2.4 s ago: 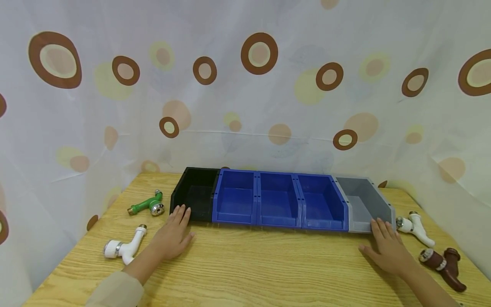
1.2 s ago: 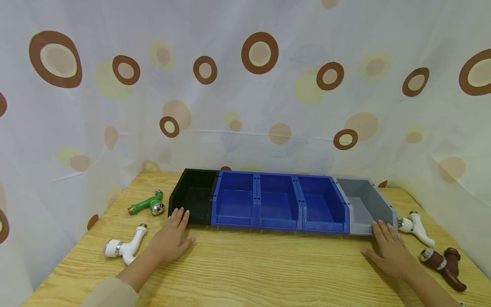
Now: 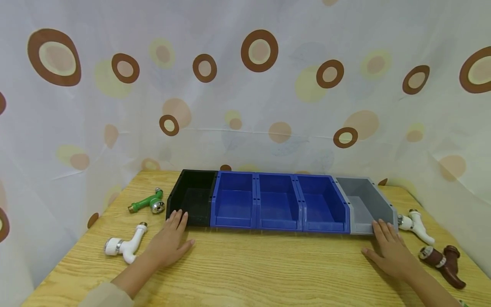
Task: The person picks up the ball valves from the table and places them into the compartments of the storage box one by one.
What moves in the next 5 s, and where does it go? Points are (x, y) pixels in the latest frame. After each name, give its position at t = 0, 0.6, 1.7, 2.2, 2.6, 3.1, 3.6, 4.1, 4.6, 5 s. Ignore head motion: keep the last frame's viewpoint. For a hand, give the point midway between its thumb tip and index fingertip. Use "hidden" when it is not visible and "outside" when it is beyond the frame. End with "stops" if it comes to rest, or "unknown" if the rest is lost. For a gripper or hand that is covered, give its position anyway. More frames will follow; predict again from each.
five-compartment storage box: (278, 202) (279, 203) (279, 205) (279, 207) (279, 208) (278, 210) (278, 211) stops
left hand: (199, 223) (198, 225) (197, 228) (196, 230) stops
right hand: (368, 230) (368, 232) (370, 234) (371, 237) (372, 239) (373, 240) (374, 243) (375, 245) stops

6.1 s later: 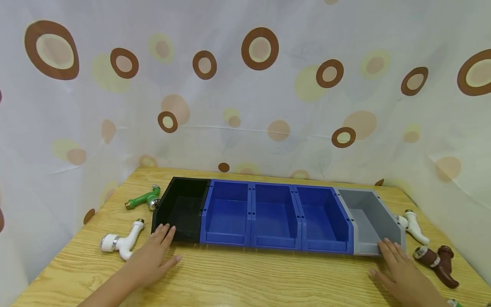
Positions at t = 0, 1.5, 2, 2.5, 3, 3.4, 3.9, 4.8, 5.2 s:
left hand: (188, 238) (186, 242) (185, 244) (184, 245) (184, 246) (182, 245) (175, 241) (139, 233) (133, 236)
right hand: (375, 251) (378, 257) (379, 258) (380, 260) (381, 261) (383, 255) (391, 247) (390, 243) (391, 242)

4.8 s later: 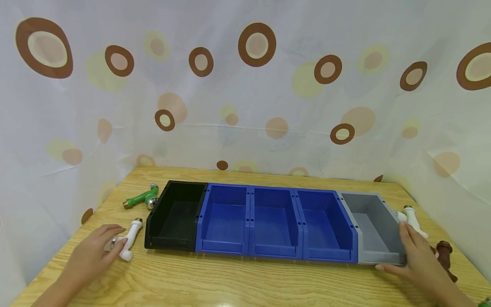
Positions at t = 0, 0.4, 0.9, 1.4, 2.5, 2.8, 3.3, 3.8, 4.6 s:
white plastic ball valve tap: (124, 242) (124, 242) (124, 242) (124, 242) (123, 242) (122, 241) (123, 239) (123, 237) (124, 225)
left hand: (137, 233) (132, 236) (125, 241) (125, 241) (125, 239) (124, 240) (123, 238) (123, 236) (124, 224)

